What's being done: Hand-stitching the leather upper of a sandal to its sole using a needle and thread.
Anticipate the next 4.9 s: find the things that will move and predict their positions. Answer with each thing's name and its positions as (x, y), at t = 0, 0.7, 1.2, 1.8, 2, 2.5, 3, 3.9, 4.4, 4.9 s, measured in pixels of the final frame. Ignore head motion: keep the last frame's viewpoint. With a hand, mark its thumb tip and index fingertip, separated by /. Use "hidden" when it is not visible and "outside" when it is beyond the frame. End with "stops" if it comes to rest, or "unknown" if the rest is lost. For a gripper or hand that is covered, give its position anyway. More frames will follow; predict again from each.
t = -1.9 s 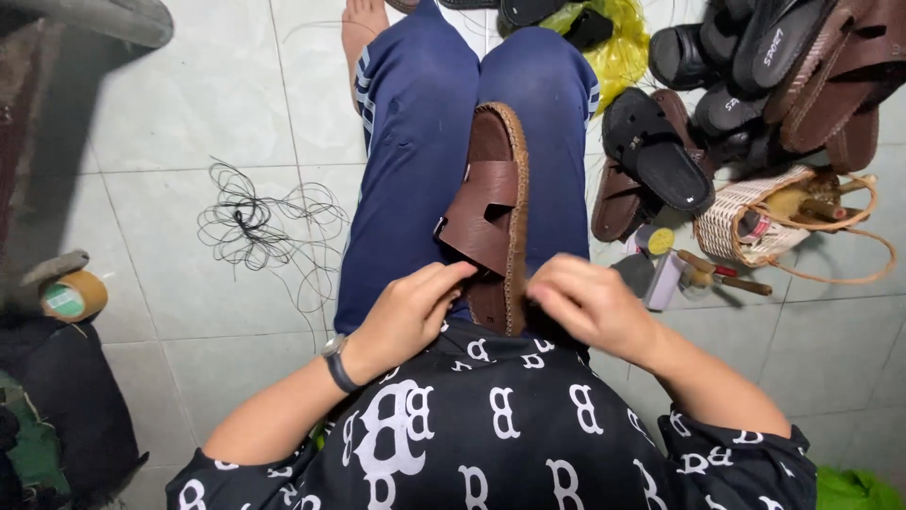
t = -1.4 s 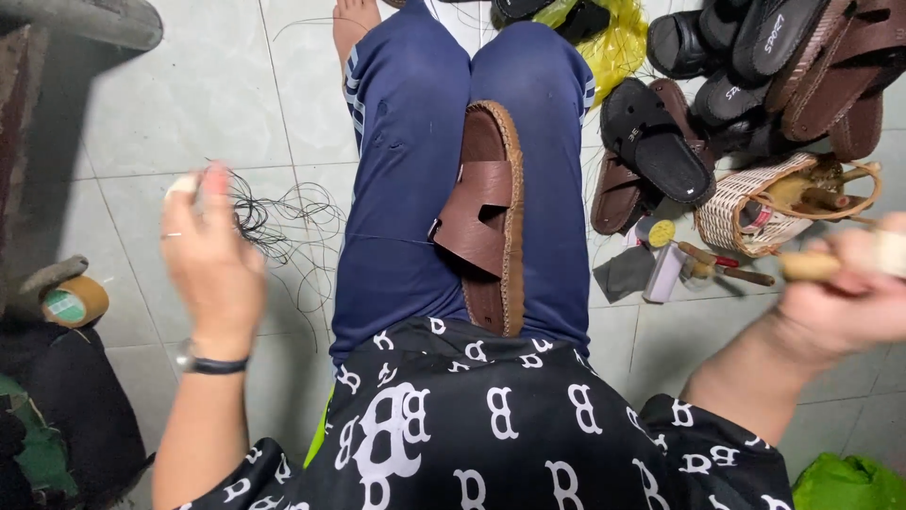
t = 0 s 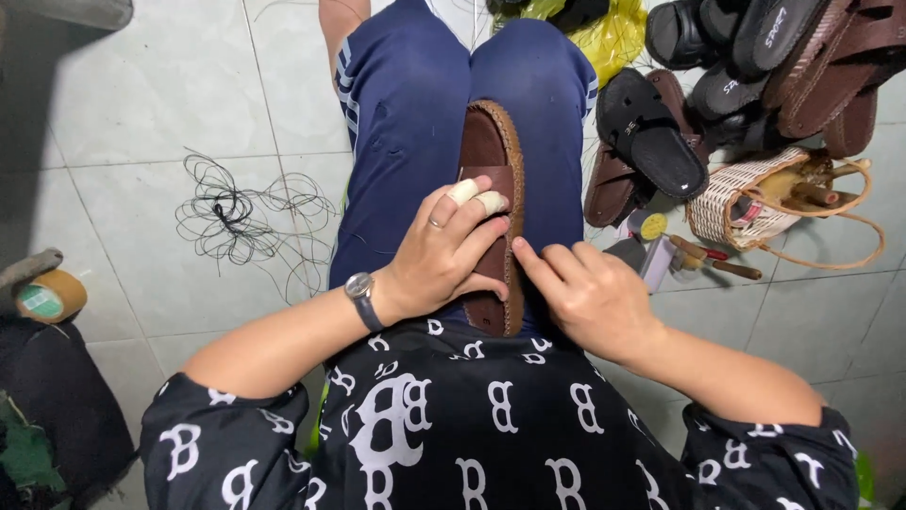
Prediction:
wooden-handled stitching awl: hidden hidden hidden hidden hidden (809, 228) (543, 265) (526, 258) (518, 255) (535, 258)
left hand: (514, 299)/(505, 220) (477, 352)/(487, 351) (485, 275)/(473, 245) (458, 300)/(471, 283) (453, 296)/(471, 281) (284, 259)/(287, 201) (408, 252)/(417, 270) (453, 271)/(429, 231) (473, 278)/(471, 248) (487, 297)/(474, 251)
right hand: (550, 275)/(519, 247) (532, 268)/(519, 249) (535, 267)/(516, 247) (531, 293)/(526, 291) (546, 281)/(546, 274) (779, 202)/(784, 173) (549, 240)/(509, 224) (523, 259)/(518, 245) (532, 261)/(525, 248) (617, 294)/(552, 261)

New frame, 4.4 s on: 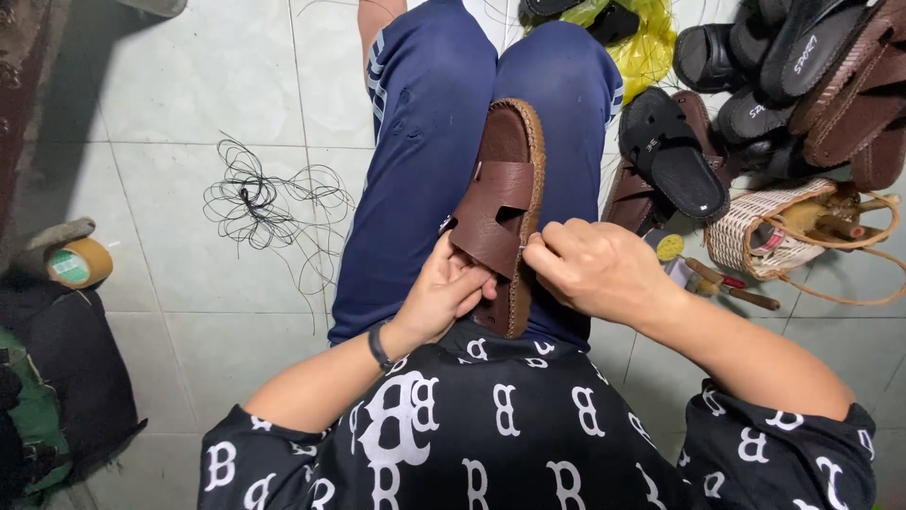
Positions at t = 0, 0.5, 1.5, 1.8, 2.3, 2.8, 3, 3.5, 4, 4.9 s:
wooden-handled stitching awl: (529, 248) (546, 252) (582, 260) (560, 241) (577, 262) (576, 277) (579, 269) (560, 265) (815, 239) (633, 238)
thin stitching thread: hidden hidden (533, 241) (531, 238) (530, 264) (542, 244) (544, 246) (533, 253) (418, 239) hidden
left hand: (483, 271)/(484, 241) (495, 290)/(487, 244) (434, 279)/(443, 264) (452, 280)/(460, 269) (450, 277)/(458, 265) (418, 264)/(429, 251) (418, 263)/(429, 251) (420, 263)/(429, 253) (269, 229)/(269, 192) (474, 254)/(467, 194)
right hand: (543, 255)/(537, 243) (626, 295)/(563, 256) (545, 259)/(540, 255) (555, 233)/(561, 231) (551, 255)/(546, 273) (554, 268)/(544, 256) (564, 271)/(569, 246) (566, 276)/(559, 270) (810, 245)/(814, 250) (573, 249)/(539, 227)

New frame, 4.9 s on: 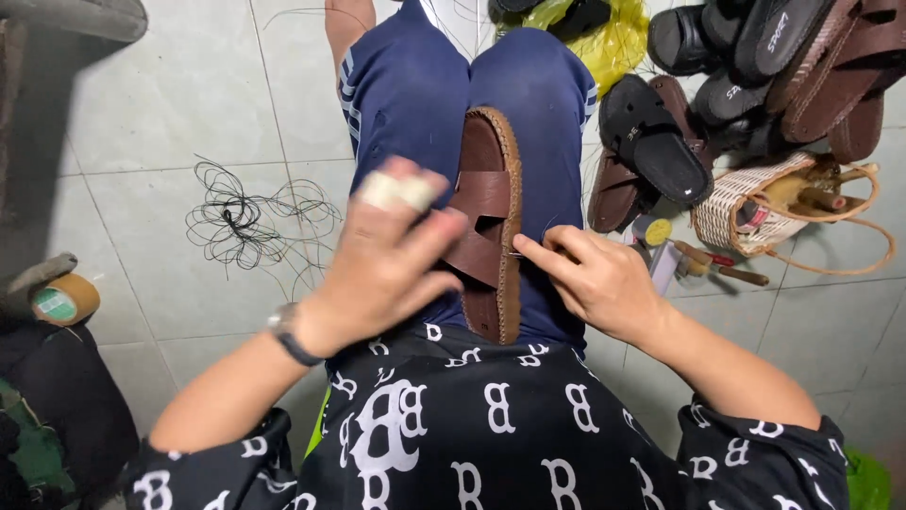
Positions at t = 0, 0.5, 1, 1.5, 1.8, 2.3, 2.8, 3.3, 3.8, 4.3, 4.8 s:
wooden-handled stitching awl: (617, 239) (518, 246) (521, 251) (523, 256) (534, 259) (553, 263) (574, 267) (618, 309) (582, 287) (545, 264) (556, 243)
thin stitching thread: hidden hidden hidden hidden hidden hidden hidden (536, 269) (478, 258) (418, 247) hidden
left hand: (460, 273)/(448, 215) (517, 299)/(505, 218) (429, 275)/(425, 264) (481, 275)/(468, 258) (481, 275)/(477, 255) (464, 298)/(471, 283) (466, 298)/(470, 282) (457, 286)/(466, 280) (340, 244)/(338, 212) (384, 226)/(397, 256) (504, 295)/(499, 218)
right hand: (559, 257)/(523, 238) (546, 268)/(518, 240) (523, 264)/(521, 240) (533, 266)/(522, 247) (589, 262)/(546, 234) (527, 299)/(525, 310) (537, 267)/(529, 257) (572, 306)/(567, 306) (654, 220)/(648, 193) (541, 236)/(504, 222) (554, 252)/(519, 235)

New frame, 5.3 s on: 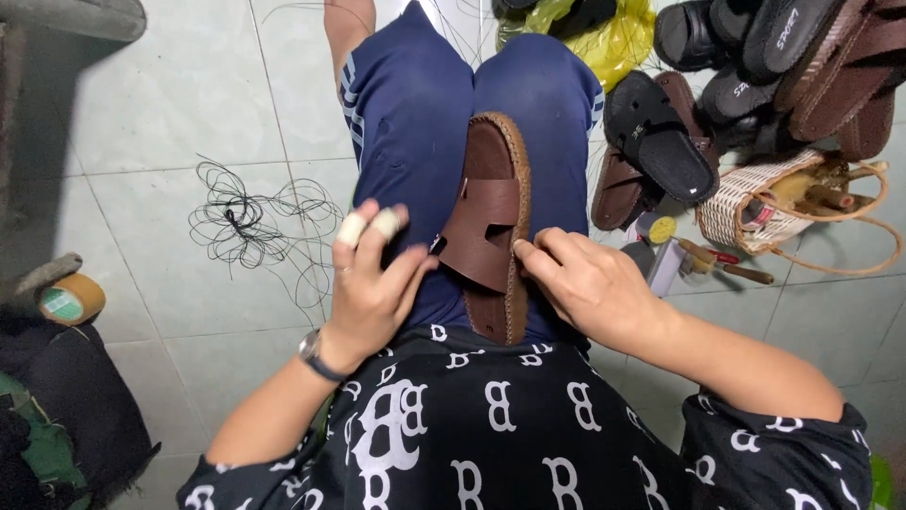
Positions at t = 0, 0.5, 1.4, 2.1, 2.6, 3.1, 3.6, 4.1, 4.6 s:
wooden-handled stitching awl: (541, 257) (520, 257) hidden (813, 243) (551, 275) (575, 255) hidden hidden hidden
left hand: (442, 269)/(436, 248) (484, 287)/(475, 261) (489, 302)/(479, 255) (263, 253)/(257, 204) (403, 270)/(406, 304) (514, 308)/(510, 231) (528, 308)/(510, 233) (464, 336)/(477, 328) (487, 281)/(475, 262)
right hand: (533, 266)/(525, 252) (540, 269)/(528, 253) (666, 280)/(601, 246) (852, 220)/(873, 222) (549, 254)/(513, 234) (565, 263)/(532, 244) (529, 264)/(517, 244) (537, 268)/(529, 249) (548, 269)/(532, 250)

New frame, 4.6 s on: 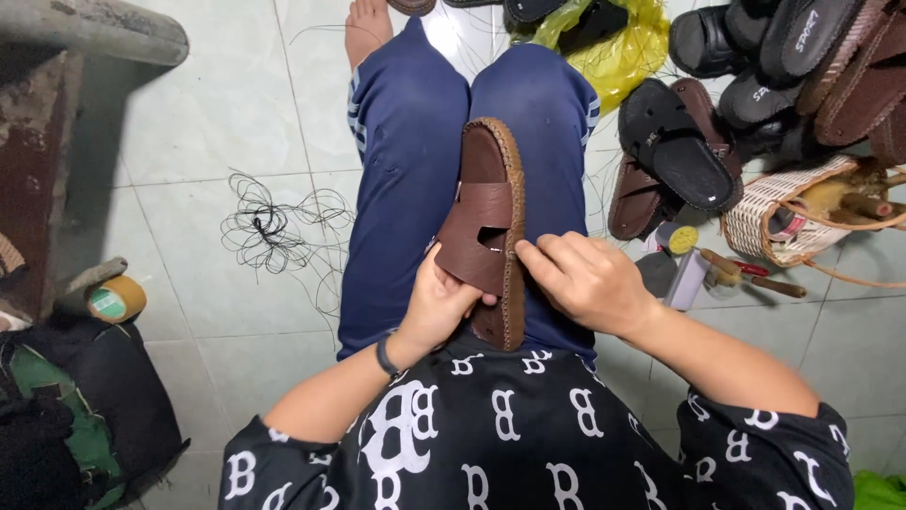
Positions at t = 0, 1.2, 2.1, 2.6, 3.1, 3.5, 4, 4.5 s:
brown leather sandal with tan stitched sole: (487, 234) (498, 222) (498, 222) (498, 222) (498, 222) (498, 222) (493, 208) (497, 208)
wooden-handled stitching awl: hidden (554, 285) (562, 326) (575, 301) (569, 276) (564, 255) (547, 232) (526, 228)
thin stitching thread: hidden hidden (518, 274) (550, 255) (572, 242) (514, 237) (423, 231) (435, 243)
left hand: (485, 279)/(472, 260) (453, 295)/(461, 288) (429, 263)/(439, 262) (414, 264)/(429, 266) (244, 241)/(253, 195) (446, 291)/(451, 304) (424, 206)/(439, 211) (269, 195)/(227, 184)
right hand: (538, 265)/(522, 246) (548, 276)/(538, 260) (516, 308)/(511, 308) (535, 297)/(531, 294) unknown

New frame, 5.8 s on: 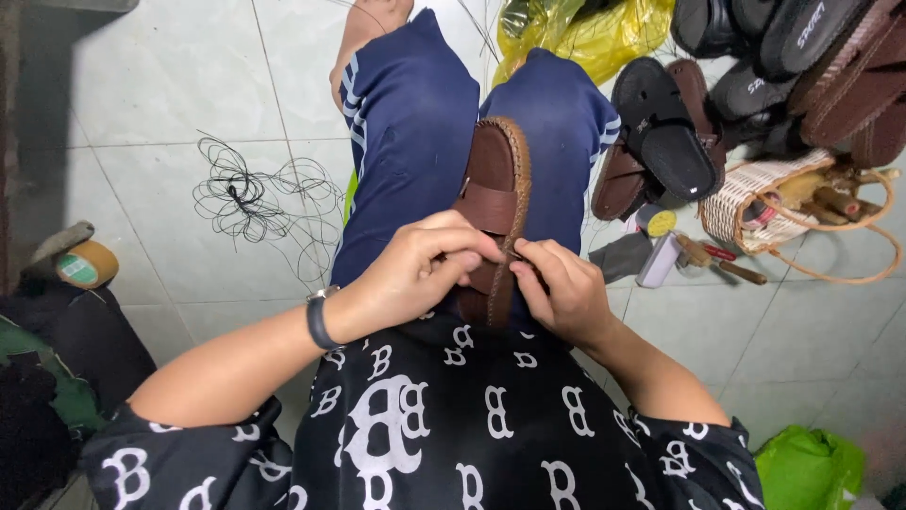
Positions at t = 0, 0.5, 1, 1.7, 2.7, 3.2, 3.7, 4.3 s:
wooden-handled stitching awl: hidden hidden (557, 289) hidden (545, 278) (542, 273) (678, 225) hidden
thin stitching thread: hidden hidden (409, 154) (452, 207) (455, 242) (455, 239) (470, 243) (448, 228)
left hand: (483, 255)/(499, 251) (484, 262)/(483, 252) (453, 248)/(450, 232) (469, 303)/(485, 261) (471, 311)/(489, 272) (469, 310)/(489, 272) (447, 235)/(433, 237) (144, 61)/(176, 49)
right hand: (513, 263)/(513, 240) (538, 272)/(518, 249) (523, 287)/(523, 285) (499, 258)/(495, 240) (497, 273)/(508, 257) (509, 263)/(512, 261) (653, 234)/(651, 231) (776, 265)/(769, 278)

